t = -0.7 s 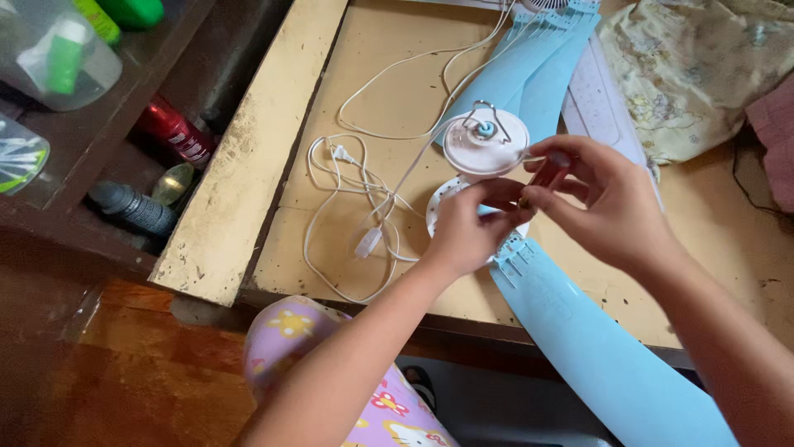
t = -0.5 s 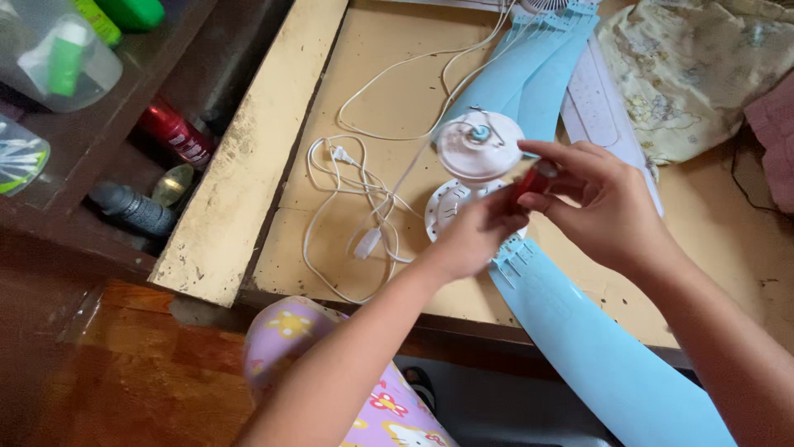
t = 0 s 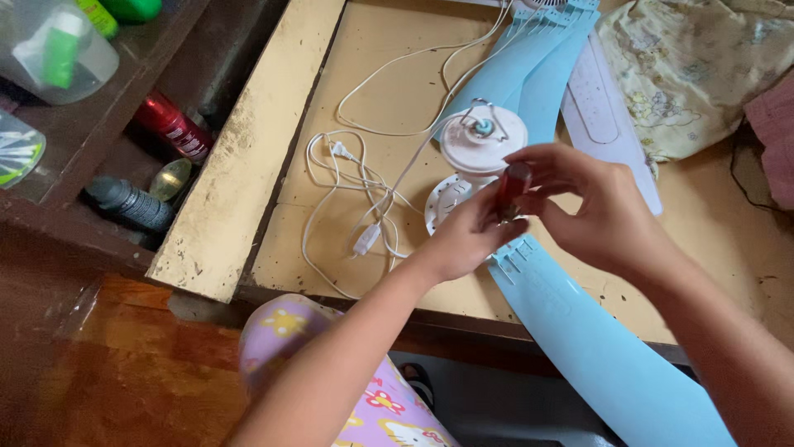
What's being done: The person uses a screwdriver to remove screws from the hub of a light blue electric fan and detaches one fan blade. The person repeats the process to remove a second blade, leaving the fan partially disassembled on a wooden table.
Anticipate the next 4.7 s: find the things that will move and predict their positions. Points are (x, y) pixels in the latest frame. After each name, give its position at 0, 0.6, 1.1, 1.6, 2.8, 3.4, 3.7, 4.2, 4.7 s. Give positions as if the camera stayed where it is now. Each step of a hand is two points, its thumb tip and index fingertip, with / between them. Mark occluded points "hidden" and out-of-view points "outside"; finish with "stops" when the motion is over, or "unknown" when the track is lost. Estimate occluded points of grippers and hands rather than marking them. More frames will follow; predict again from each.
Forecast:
right hand: (524, 204)/(509, 163) (531, 203)/(523, 154) (512, 215)/(521, 155) (520, 207)/(506, 144) (493, 197)/(495, 158) (518, 191)/(514, 149) (502, 202)/(506, 162) (508, 197)/(509, 160) (507, 203)/(513, 150)

